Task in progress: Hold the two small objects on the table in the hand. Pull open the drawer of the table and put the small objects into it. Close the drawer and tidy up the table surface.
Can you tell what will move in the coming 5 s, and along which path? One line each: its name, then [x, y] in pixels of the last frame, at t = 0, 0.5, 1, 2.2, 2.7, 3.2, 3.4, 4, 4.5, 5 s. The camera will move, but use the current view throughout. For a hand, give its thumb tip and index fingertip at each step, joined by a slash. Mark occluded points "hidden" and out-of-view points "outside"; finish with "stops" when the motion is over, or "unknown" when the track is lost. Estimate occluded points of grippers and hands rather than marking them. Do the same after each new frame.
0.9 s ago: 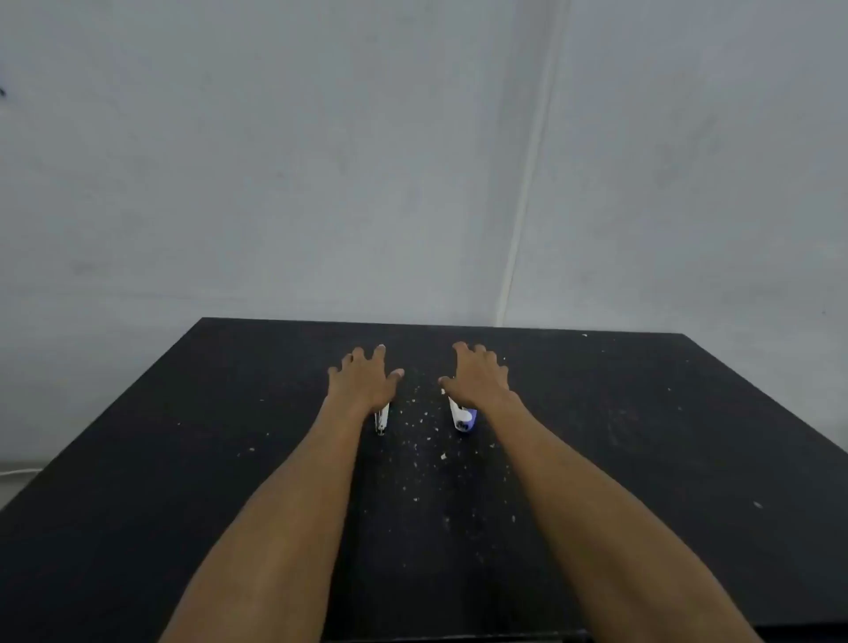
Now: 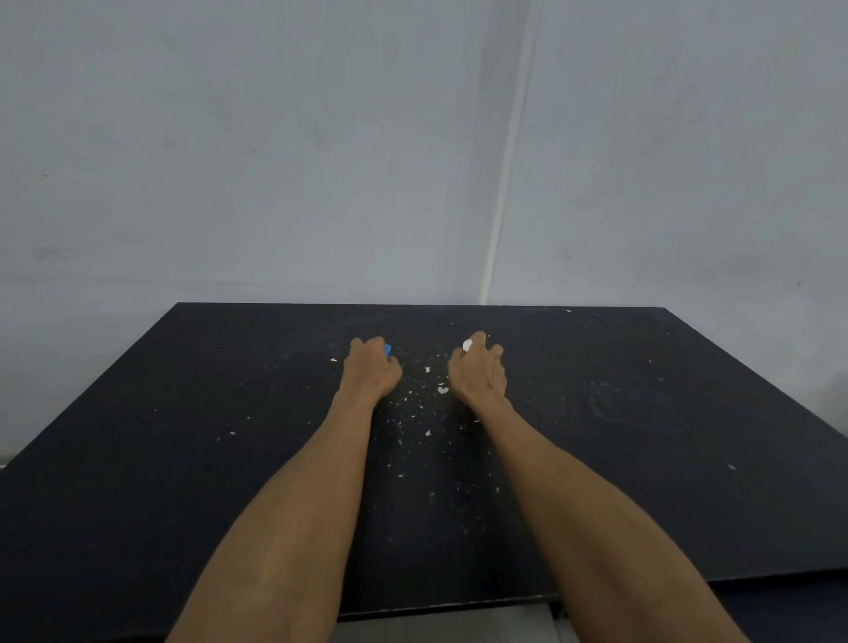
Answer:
small light-blue stapler: [387, 353] [480, 345] [660, 406] [746, 502] [744, 501] [843, 556] outside hidden hidden outside
purple and white stapler: [468, 349] [556, 354] [793, 443] [786, 598] [780, 598] [796, 607] [803, 612] [825, 625] stops
black desk drawer: [779, 613] [779, 613] [779, 613] [779, 613] [779, 613] [779, 613] [779, 613] [779, 613] [779, 613] outside
left hand: [388, 358]/[383, 353] [492, 334]/[479, 357] [676, 397]/[646, 415] [762, 505]/[721, 492] [762, 505]/[721, 491] outside/[826, 550] outside/[845, 599] [745, 609]/[719, 591] [783, 632]/[760, 595] [771, 538]/[720, 481]
right hand: [461, 349]/[471, 343] [547, 342]/[562, 350] [767, 427]/[787, 442] [768, 594]/[777, 567] [766, 595]/[777, 575] outside outside outside outside outside

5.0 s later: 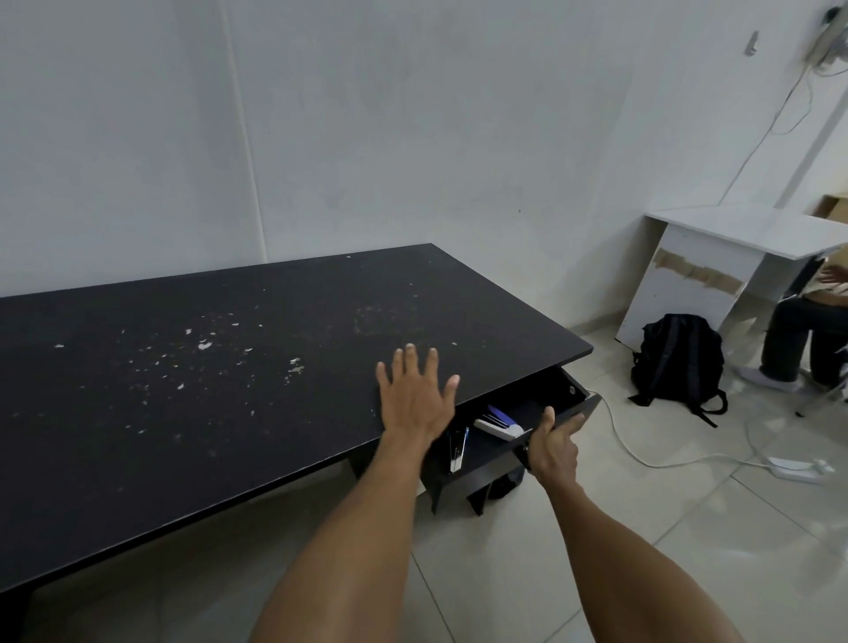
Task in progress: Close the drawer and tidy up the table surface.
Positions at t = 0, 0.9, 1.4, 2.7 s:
black desk drawer: [507, 443] [482, 416] hidden hidden
left hand: [453, 374]/[429, 350] [418, 374]/[402, 348] [417, 372]/[401, 346] [217, 370]/[187, 351]
right hand: [548, 409]/[580, 415] [500, 408]/[526, 393] [476, 408]/[481, 392] [282, 351]/[312, 330]

